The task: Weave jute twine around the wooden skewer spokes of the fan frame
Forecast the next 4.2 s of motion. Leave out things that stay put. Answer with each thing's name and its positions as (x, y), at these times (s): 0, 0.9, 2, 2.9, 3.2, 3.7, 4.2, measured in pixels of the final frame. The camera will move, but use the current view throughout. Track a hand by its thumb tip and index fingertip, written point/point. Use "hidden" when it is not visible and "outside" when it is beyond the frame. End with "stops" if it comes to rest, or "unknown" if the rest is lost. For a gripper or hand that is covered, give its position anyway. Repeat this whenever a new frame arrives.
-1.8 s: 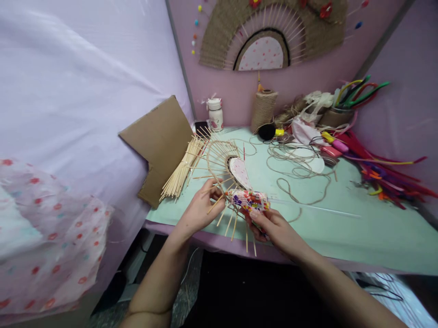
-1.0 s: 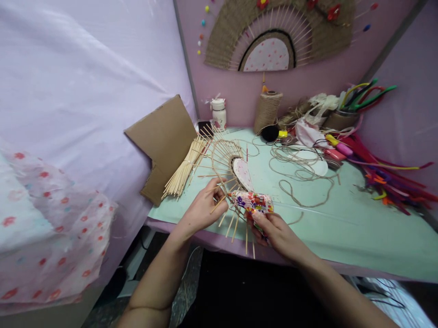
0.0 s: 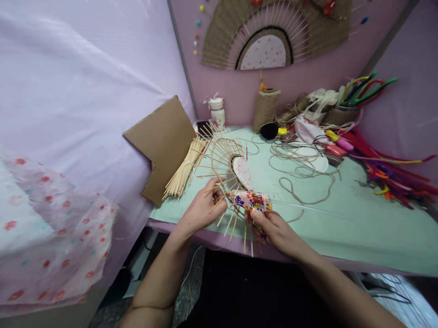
wooden skewer fan frame with pink dotted half-circle base: (231, 178) (235, 177) (256, 169) (258, 162) stops
colorful patterned hot glue gun: (253, 203) (356, 197) (377, 217) stops
loose strand of jute twine: (292, 192) (292, 192) (292, 192) (283, 187) (280, 185) (280, 187) (286, 204)
left hand: (222, 201)/(224, 201) (231, 196)/(232, 179) (271, 186)/(269, 169) (270, 187)/(271, 169) stops
right hand: (250, 210)/(253, 227) (342, 204)/(344, 205) (283, 198)/(277, 187) (284, 193)/(276, 183) (280, 189)/(270, 181) (281, 194)/(278, 186) (278, 212)/(277, 211)

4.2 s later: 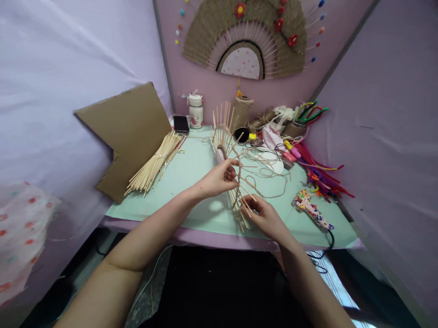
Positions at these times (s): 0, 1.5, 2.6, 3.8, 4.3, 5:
loose strand of jute twine: (249, 200) (250, 204) (261, 221) (265, 219) (256, 200) (270, 198)
left hand: (237, 186)/(241, 168) (241, 195)/(244, 167) (248, 204)/(243, 166) (244, 204)/(245, 165) (245, 201)/(247, 166) (241, 193)/(247, 165)
right hand: (241, 207)/(241, 206) (245, 209)/(244, 211) (258, 228)/(255, 230) (261, 219)/(264, 231) (248, 203)/(259, 213) (269, 205)/(266, 198)

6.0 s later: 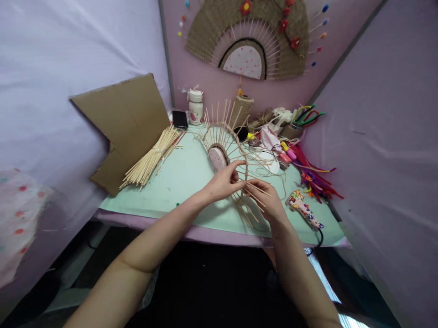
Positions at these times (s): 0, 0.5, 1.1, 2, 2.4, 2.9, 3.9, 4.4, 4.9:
wooden skewer fan frame with pink dotted half-circle base: (228, 156) (228, 157) (236, 160) (240, 162) (250, 166) (300, 195) (234, 135) (235, 133) (236, 130)
loose strand of jute twine: (248, 185) (246, 186) (246, 188) (279, 192) (272, 180) (384, 249) (263, 183) (266, 184) (264, 177)
left hand: (244, 183)/(247, 164) (242, 188)/(246, 162) (238, 193)/(240, 180) (231, 179)/(230, 171) (231, 166)/(234, 165) (270, 189)/(266, 179) (228, 152)/(226, 146) stops
right hand: (246, 185)/(244, 186) (246, 189)/(246, 187) (245, 191)/(246, 189) (251, 185)/(252, 183) (264, 187)/(266, 183) (367, 205)/(346, 193) (263, 179)/(261, 175) (281, 167)/(275, 163) (270, 160)/(269, 158)

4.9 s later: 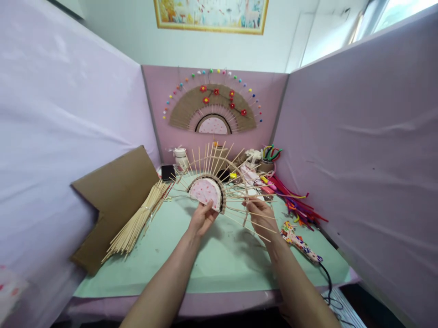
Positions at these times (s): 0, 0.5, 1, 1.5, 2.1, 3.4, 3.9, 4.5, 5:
wooden skewer fan frame with pink dotted half-circle base: (215, 179) (209, 182) (208, 182) (207, 182) (207, 182) (217, 185) (217, 186) (208, 218) (204, 216)
colorful patterned hot glue gun: (298, 242) (298, 242) (298, 242) (298, 242) (298, 242) (298, 242) (298, 242) (292, 236) (296, 239)
loose strand of jute twine: (246, 219) (246, 226) (252, 231) (270, 239) (263, 239) (252, 229) (251, 228) (236, 215) (236, 215)
left hand: (213, 202)/(210, 192) (214, 204)/(218, 194) (213, 204)/(217, 194) (213, 204)/(216, 192) (213, 204)/(215, 192) (220, 209)/(225, 198) (219, 209)/(224, 200) (198, 229)/(202, 223) (188, 227)/(181, 219)
right hand: (246, 202)/(247, 199) (255, 212)/(248, 209) (254, 232)/(252, 221) (274, 233)/(274, 232) (264, 236)/(262, 235) (254, 216)/(258, 215) (256, 217)/(254, 212) (287, 244)/(290, 237) (292, 243)/(303, 235)

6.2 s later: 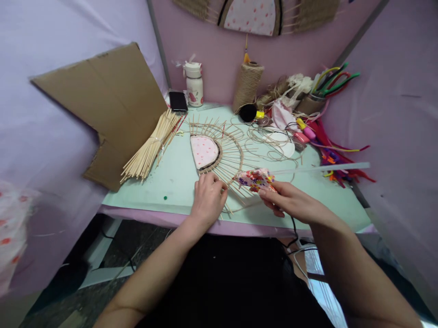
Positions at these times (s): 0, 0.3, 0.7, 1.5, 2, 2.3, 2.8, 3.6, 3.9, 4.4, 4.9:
colorful patterned hot glue gun: (257, 180) (247, 179) (244, 180) (242, 181) (245, 181) (235, 186) (230, 188) (223, 189) (223, 189) (224, 189) (261, 184)
left hand: (225, 188)/(225, 190) (225, 189)/(224, 190) (224, 189)/(223, 190) (222, 190)/(222, 191) (209, 195)/(210, 194) (206, 198)/(209, 196) (209, 201)/(208, 201) stops
right hand: (256, 191)/(266, 201) (246, 189)/(259, 195) (246, 189)/(258, 196) (245, 188)/(260, 196) (244, 188)/(261, 195) (238, 195)/(254, 202) (235, 196)/(252, 204) (228, 197)/(246, 205) (228, 197)/(247, 205) (229, 198)/(246, 205) (260, 195)/(272, 202)

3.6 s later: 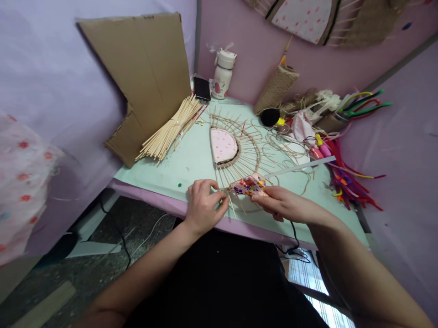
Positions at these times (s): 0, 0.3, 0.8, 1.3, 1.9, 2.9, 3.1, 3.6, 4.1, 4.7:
colorful patterned hot glue gun: (250, 187) (251, 187) (251, 187) (289, 190) hidden (334, 213) stops
left hand: (226, 197)/(225, 198) (226, 197)/(225, 198) (226, 196)/(224, 197) (226, 197)/(225, 198) (223, 191)/(223, 193) (219, 190)/(221, 194) stops
right hand: (251, 196)/(264, 207) (252, 196)/(266, 207) (252, 197)/(264, 207) (284, 201)/(290, 210) unknown

